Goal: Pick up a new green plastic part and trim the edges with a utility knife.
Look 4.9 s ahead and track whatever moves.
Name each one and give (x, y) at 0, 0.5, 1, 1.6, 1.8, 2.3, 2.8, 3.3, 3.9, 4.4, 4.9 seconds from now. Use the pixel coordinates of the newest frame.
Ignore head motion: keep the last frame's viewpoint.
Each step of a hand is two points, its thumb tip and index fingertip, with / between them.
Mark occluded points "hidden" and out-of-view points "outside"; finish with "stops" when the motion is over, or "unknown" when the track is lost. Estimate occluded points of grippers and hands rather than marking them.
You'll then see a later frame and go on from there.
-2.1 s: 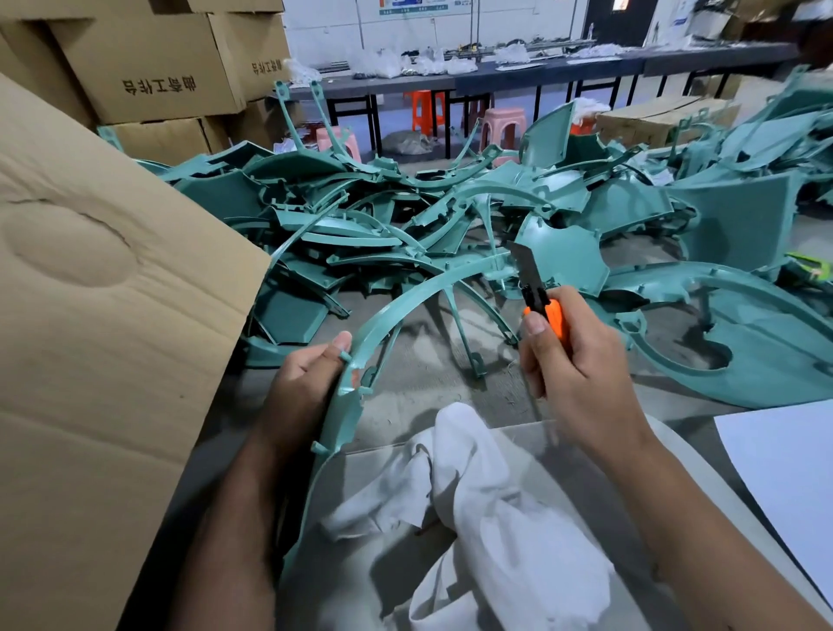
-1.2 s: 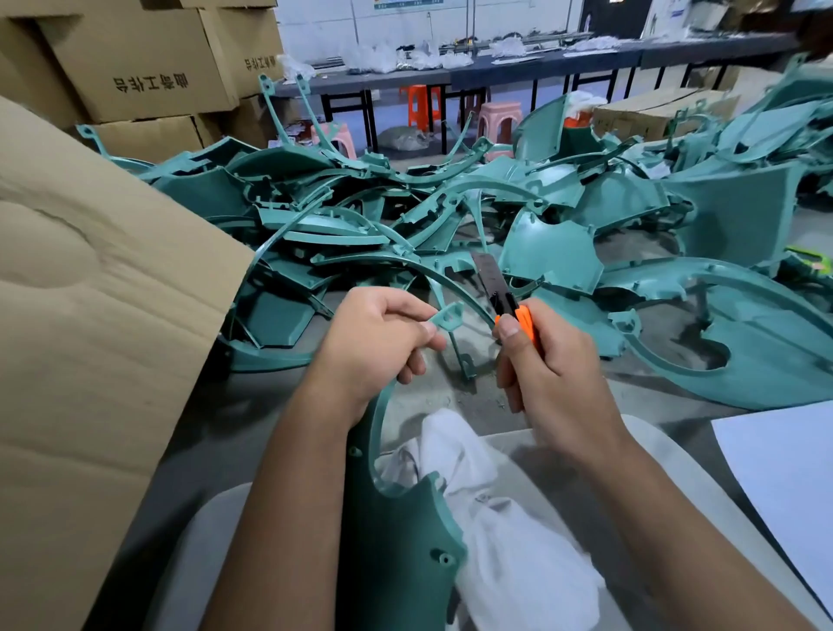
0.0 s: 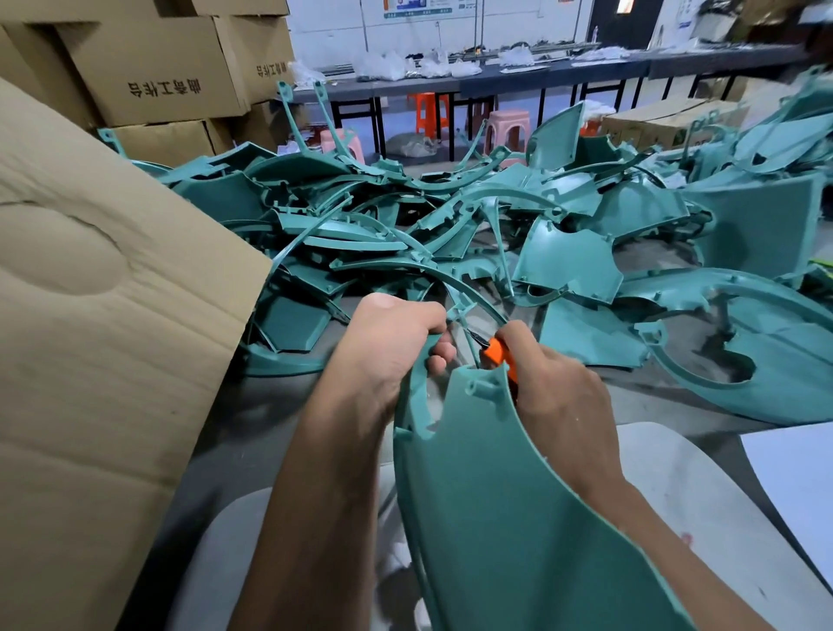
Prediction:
curved green plastic part: (501, 507) (527, 510) (230, 504) (184, 502) (186, 504) (175, 505) (346, 477) (393, 505) (417, 512) (458, 508) (435, 334)
orange utility knife: (497, 354) (532, 345) (511, 356) (525, 352) (516, 357) (523, 356) (517, 354) (494, 366) (531, 350) (529, 410) (544, 360)
left hand: (437, 334)/(450, 333) (412, 333)/(419, 337) (429, 345)/(447, 339) (413, 359)/(436, 349) (412, 359)/(431, 347) (413, 358)/(437, 344) (412, 354)/(423, 350) (423, 356)/(435, 364) (392, 336)/(403, 341) (376, 311)/(391, 324) (382, 345)/(410, 330)
right hand: (494, 352)/(510, 369) (534, 325)/(528, 330) (489, 347)/(513, 389) (506, 346)/(532, 382) (497, 349)/(522, 392) (503, 352)/(513, 391) (498, 354)/(519, 383) (479, 373)/(507, 387) (505, 350)/(525, 379) (484, 442)/(470, 412) (505, 333)/(514, 321)

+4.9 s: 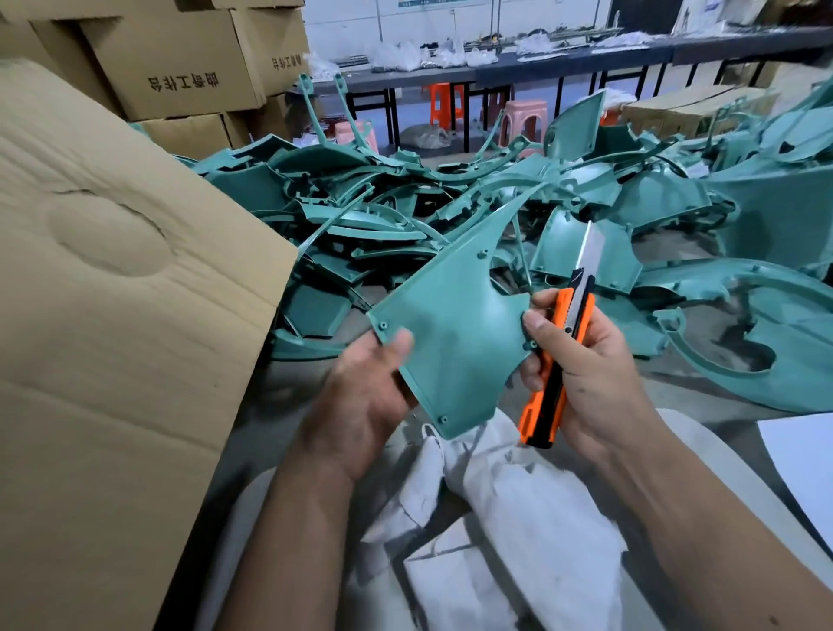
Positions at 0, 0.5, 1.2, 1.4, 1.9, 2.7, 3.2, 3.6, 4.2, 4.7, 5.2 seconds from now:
curved green plastic part: (456, 319) (464, 307) (442, 345) (422, 350) (407, 351) (358, 357) (348, 352) (351, 351) (351, 359) (357, 360) (354, 342)
orange utility knife: (562, 345) (485, 357) (499, 343) (547, 322) (496, 346) (530, 331) (508, 341) (502, 345) (573, 327) (498, 352) (577, 320)
left hand: (405, 328)/(432, 315) (431, 334)/(433, 359) (427, 353)/(443, 333) (404, 368)/(417, 345) (382, 370)/(392, 342) (295, 350)/(305, 350) (288, 348)/(300, 342) (287, 345)/(300, 326) (293, 347)/(306, 334) (288, 349)/(299, 324) (292, 340)/(311, 333)
right hand: (524, 319)/(533, 307) (469, 353)/(483, 373) (487, 334)/(502, 360) (530, 318)/(547, 353) (482, 340)/(501, 371) (517, 327)/(533, 359) (493, 337)/(509, 369) (490, 340)/(502, 372) (568, 317)/(579, 356) (483, 348)/(502, 376) (555, 309)/(555, 332)

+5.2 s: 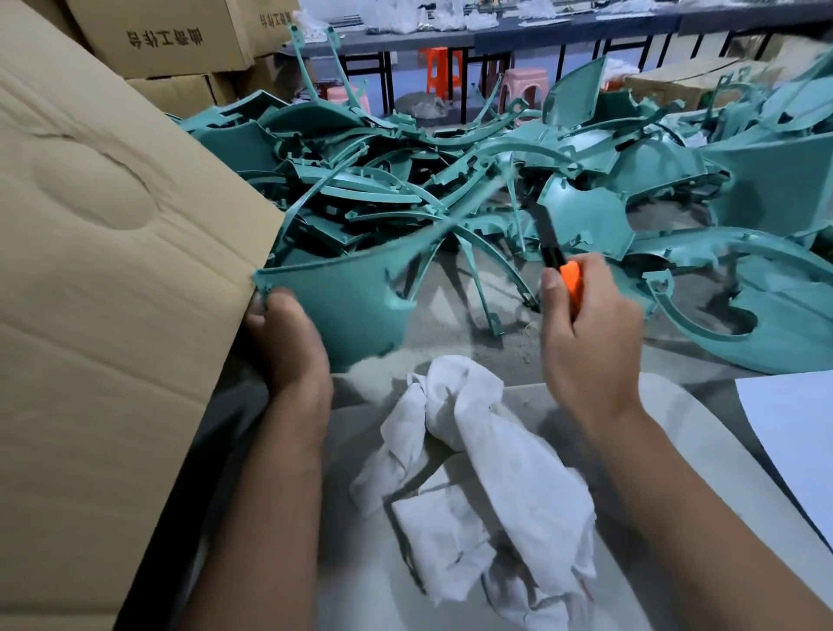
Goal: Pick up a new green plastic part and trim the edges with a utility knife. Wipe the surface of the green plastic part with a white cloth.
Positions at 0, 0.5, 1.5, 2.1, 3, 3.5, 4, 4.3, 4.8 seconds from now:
curved green plastic part: (349, 302) (463, 245) (430, 230) (423, 233) (422, 242) (441, 225) (430, 226) (437, 214) (484, 206)
orange utility knife: (569, 280) (550, 297) (489, 329) (552, 291) (511, 312) (556, 339) (618, 374) stops
white cloth: (479, 481) (479, 481) (479, 481) (479, 481) (479, 481) (479, 481) (476, 489) (464, 352) (502, 304)
left hand: (286, 298)/(305, 292) (439, 293)/(445, 267) (406, 255)/(404, 241) (398, 256)/(395, 241) (391, 264)/(387, 249) (415, 267)/(412, 240) (407, 267)/(401, 242) (416, 268)/(405, 246) (475, 291)/(463, 253)
right hand: (548, 268)/(547, 293) (486, 303)/(533, 311) (469, 329)/(490, 347) (531, 283)/(538, 312) (489, 309)/(512, 336) (520, 331)/(549, 313) (502, 525)/(425, 427) (480, 334)/(489, 339) (482, 325)/(481, 339)

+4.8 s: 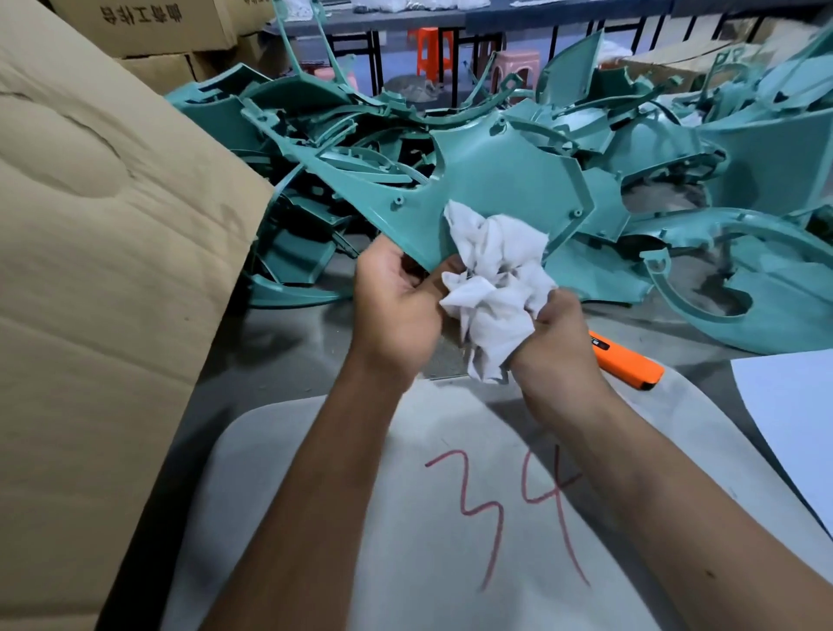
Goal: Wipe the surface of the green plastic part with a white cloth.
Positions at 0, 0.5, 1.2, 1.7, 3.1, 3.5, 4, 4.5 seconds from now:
curved green plastic part: (475, 182) (389, 244) (460, 218) (411, 216) (389, 250) (412, 295) (429, 315) (366, 275)
white cloth: (495, 284) (557, 241) (563, 240) (496, 263) (520, 254) (478, 269) (516, 299) (562, 251)
left hand: (466, 273)/(453, 233) (364, 270)/(365, 227) (450, 252)/(453, 230) (386, 248)/(386, 236) (329, 229)/(340, 248) (383, 246)/(398, 275) (423, 263)/(419, 281) (331, 237)/(370, 271)
right hand: (474, 307)/(472, 322) (578, 255)/(571, 267) (546, 248)/(530, 286) (512, 248)/(477, 275) (489, 269)/(477, 303) (464, 303)/(473, 341) (457, 310)/(473, 362) (504, 266)/(512, 311)

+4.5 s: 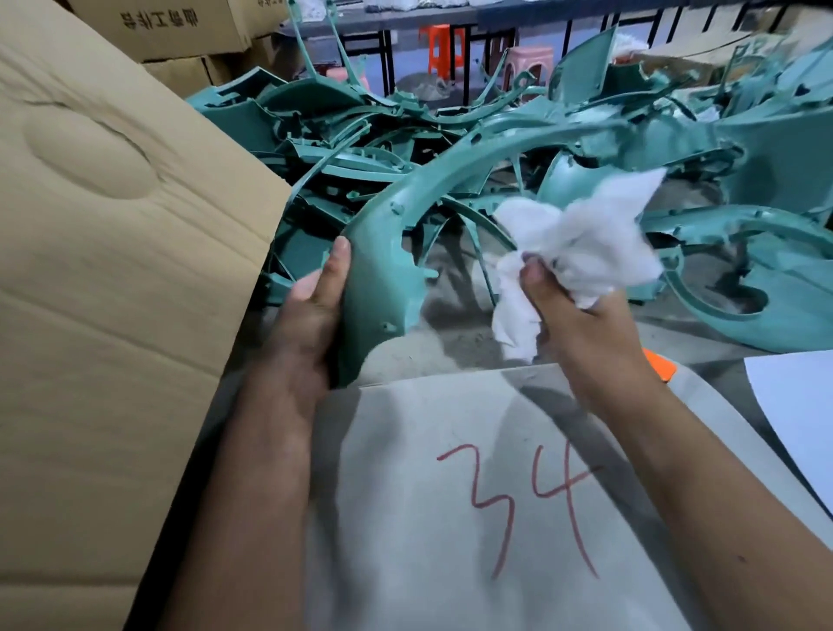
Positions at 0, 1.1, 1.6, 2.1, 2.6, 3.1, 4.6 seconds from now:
curved green plastic part: (380, 273) (362, 315) (349, 274) (534, 243) (493, 229) (526, 278) (396, 320)
white cloth: (573, 250) (576, 225) (650, 248) (578, 265) (526, 285) (720, 181) (660, 204)
left hand: (347, 236)/(383, 270) (347, 273)/(377, 302) (309, 241)/(347, 251) (483, 271)/(499, 262) (474, 288)/(479, 233) (452, 316)/(504, 271) (354, 335)/(358, 316)
right hand: (515, 264)/(523, 309) (546, 253)/(562, 235) (586, 265)/(573, 269) (575, 221)/(492, 272) (470, 294)/(455, 296) (646, 194)/(649, 200) (609, 228)/(639, 213)

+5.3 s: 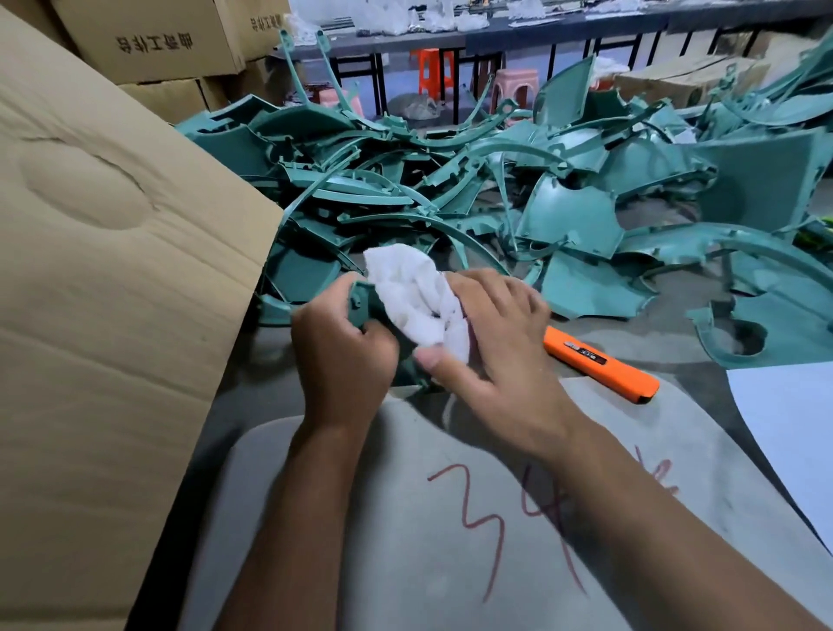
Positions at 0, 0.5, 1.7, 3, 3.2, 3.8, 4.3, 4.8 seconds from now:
curved green plastic part: (397, 341) (425, 341) (403, 338) (378, 297) (373, 287) (363, 289) (416, 280) (434, 274)
white cloth: (419, 299) (447, 308) (584, 273) (495, 355) (494, 412) (509, 483) (525, 539) (525, 539)
left hand: (372, 317)/(383, 310) (382, 312)/(380, 326) (335, 326)/(322, 326) (351, 322)/(364, 288) (336, 308)/(345, 280) (299, 287)/(322, 282) (365, 291)/(360, 262) (450, 339)/(402, 291)
right hand: (424, 339)/(427, 295) (455, 309)/(476, 352) (589, 259)/(573, 268) (492, 292)/(480, 332) (458, 342)/(433, 330) (448, 458)/(417, 413) (457, 333)/(462, 344) (480, 319)/(505, 333)

